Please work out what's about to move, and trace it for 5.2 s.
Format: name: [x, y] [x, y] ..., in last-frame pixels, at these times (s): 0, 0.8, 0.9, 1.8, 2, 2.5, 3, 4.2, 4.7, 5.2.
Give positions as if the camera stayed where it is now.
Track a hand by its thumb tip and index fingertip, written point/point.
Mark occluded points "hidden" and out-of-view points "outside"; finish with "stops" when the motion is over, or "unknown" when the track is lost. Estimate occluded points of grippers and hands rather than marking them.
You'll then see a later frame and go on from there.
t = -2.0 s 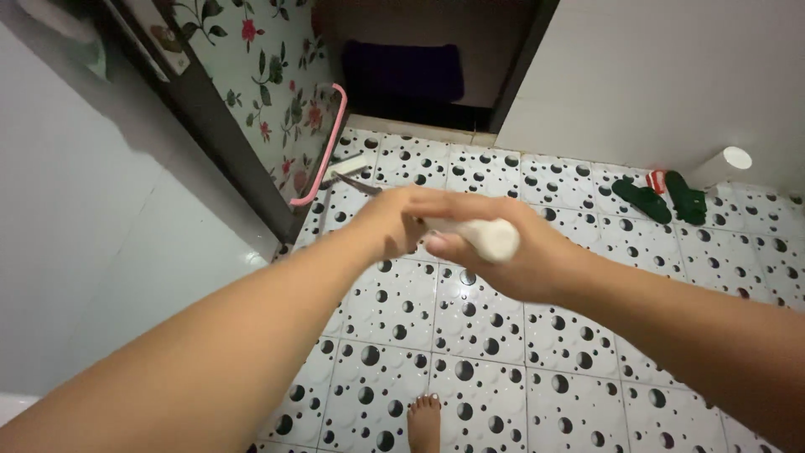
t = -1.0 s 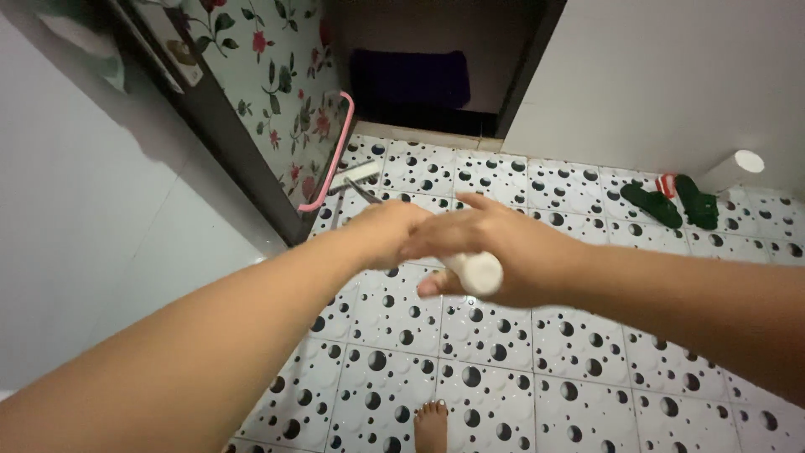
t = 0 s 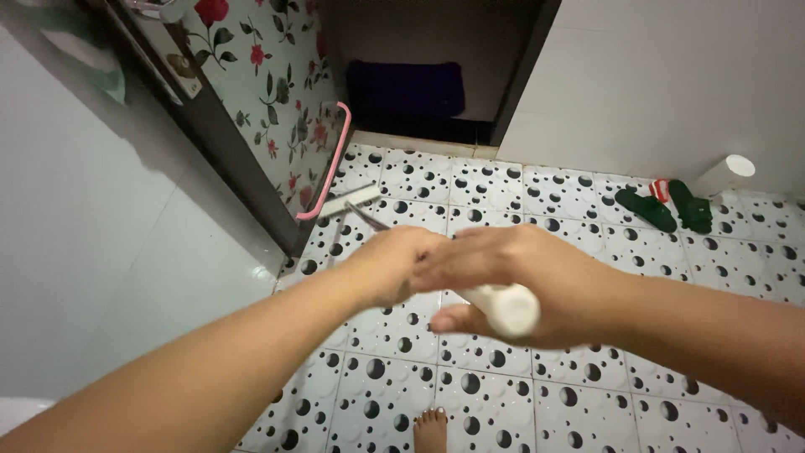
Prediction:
long-handled floor scrubber with white head: [380, 226] [365, 213] [372, 218] [368, 218] [379, 232] [385, 236] [374, 214] [444, 234] [623, 210] [466, 290]
left hand: [429, 279]/[438, 278] [431, 255]/[439, 253] [429, 265]/[435, 262] [423, 266]/[425, 261] [425, 295]/[427, 293] [469, 249]/[491, 249] [422, 256]/[421, 254] [616, 189]/[573, 204] [613, 225]/[595, 246] [550, 283]/[544, 284]
right hand: [435, 335]/[414, 298] [404, 280]/[393, 266] [411, 299]/[397, 281] [403, 305]/[392, 287] [416, 356]/[405, 328] [444, 307]/[427, 296] [405, 298]/[394, 276] outside/[705, 30] outside/[794, 30] [716, 222]/[645, 229]

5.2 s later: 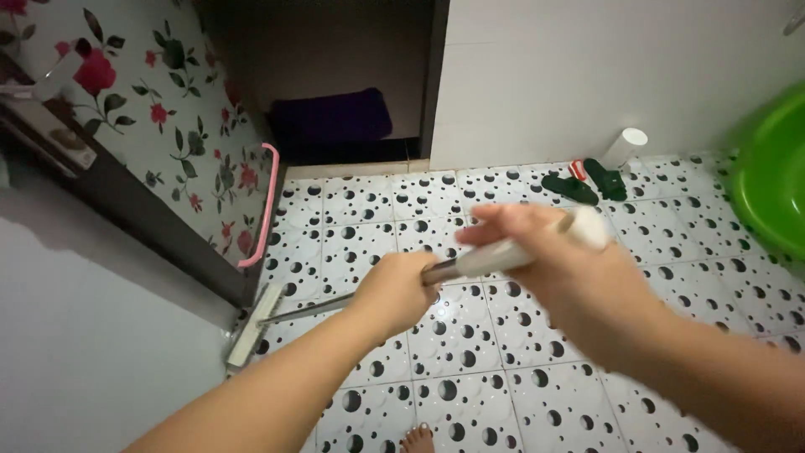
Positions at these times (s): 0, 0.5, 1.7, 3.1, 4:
long-handled floor scrubber with white head: [345, 301] [422, 281] [305, 252] [424, 268] [419, 285]
left hand: [437, 280]/[434, 282] [518, 244]/[516, 243] [351, 284]/[358, 282] [553, 237]/[530, 251] [516, 284]/[510, 284]
right hand: [516, 205]/[477, 218] [667, 93]/[607, 100] [299, 361]/[299, 334] [746, 69]/[716, 152] [649, 191]/[639, 248]

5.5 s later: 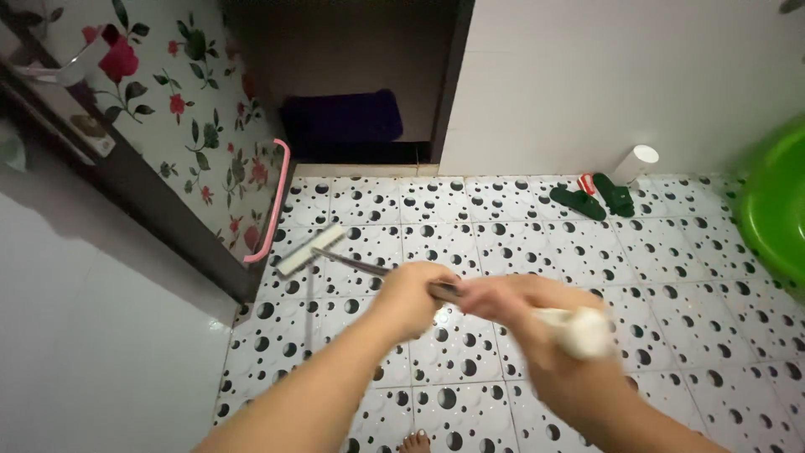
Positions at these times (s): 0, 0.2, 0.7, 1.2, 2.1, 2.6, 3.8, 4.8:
long-handled floor scrubber with white head: [380, 272] [357, 260] [435, 265] [318, 266] [245, 260] [250, 269] [262, 251] [315, 245]
left hand: [445, 297]/[457, 288] [411, 286]/[415, 277] [516, 262]/[516, 264] [376, 293]/[384, 286] [336, 277]/[331, 284] [360, 277]/[367, 282] [343, 271]/[347, 272] [382, 274]/[384, 268]
right hand: [501, 293]/[475, 310] [444, 286]/[427, 286] [644, 181]/[608, 235] [388, 304]/[384, 316] [287, 295]/[297, 323] [317, 213]/[320, 294] [305, 278]/[313, 304] [367, 290]/[373, 308]

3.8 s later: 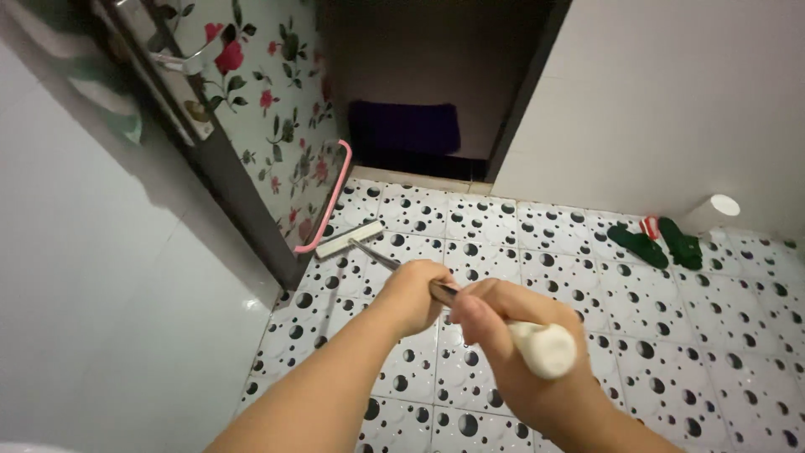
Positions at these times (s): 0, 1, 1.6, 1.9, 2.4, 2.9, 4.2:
long-handled floor scrubber with white head: [392, 266] [443, 266] [554, 285] [603, 299] outside [804, 377] outside
left hand: [448, 293]/[452, 295] [489, 302]/[492, 297] [591, 328]/[592, 324] [628, 332]/[617, 335] outside [791, 418]/[796, 415] outside
right hand: [473, 303]/[470, 329] [520, 323]/[522, 342] [721, 332]/[710, 371] [762, 383]/[750, 401] outside outside outside

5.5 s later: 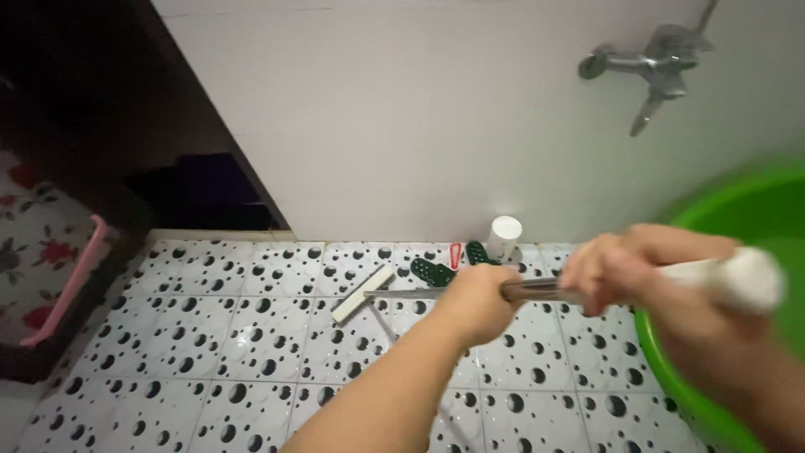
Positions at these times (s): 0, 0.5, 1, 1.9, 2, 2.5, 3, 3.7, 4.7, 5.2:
long-handled floor scrubber with white head: [434, 294] [300, 280] [354, 264] outside outside outside outside outside outside outside
left hand: [523, 300]/[518, 297] [366, 300]/[372, 299] [444, 282]/[452, 277] outside outside outside outside outside outside outside
right hand: [610, 257]/[614, 299] [365, 289]/[371, 312] [475, 223]/[474, 273] outside outside outside unknown

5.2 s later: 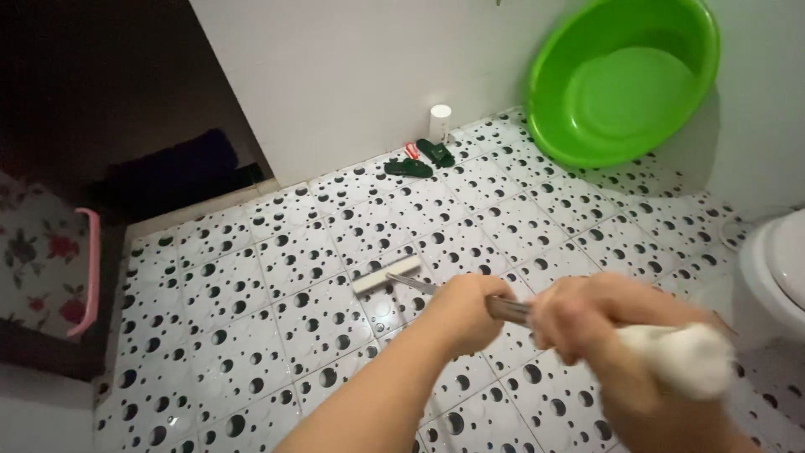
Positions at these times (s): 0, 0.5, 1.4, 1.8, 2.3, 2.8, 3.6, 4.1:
long-handled floor scrubber with white head: [431, 289] [390, 283] [336, 233] [331, 236] [320, 253] [310, 223] [353, 233] [351, 238]
left hand: [493, 314]/[511, 308] [455, 304]/[471, 301] [424, 265]/[430, 251] [407, 268]/[412, 261] [399, 285]/[418, 272] [390, 251]/[398, 243] [434, 271]/[435, 262] [406, 282]/[414, 275]
right hand: [572, 302]/[578, 344] [533, 270]/[540, 317] [404, 206]/[409, 255] [397, 241]/[397, 263] [422, 240]/[425, 275] [355, 214]/[362, 239] [411, 250]/[409, 252] [398, 280]/[397, 290]

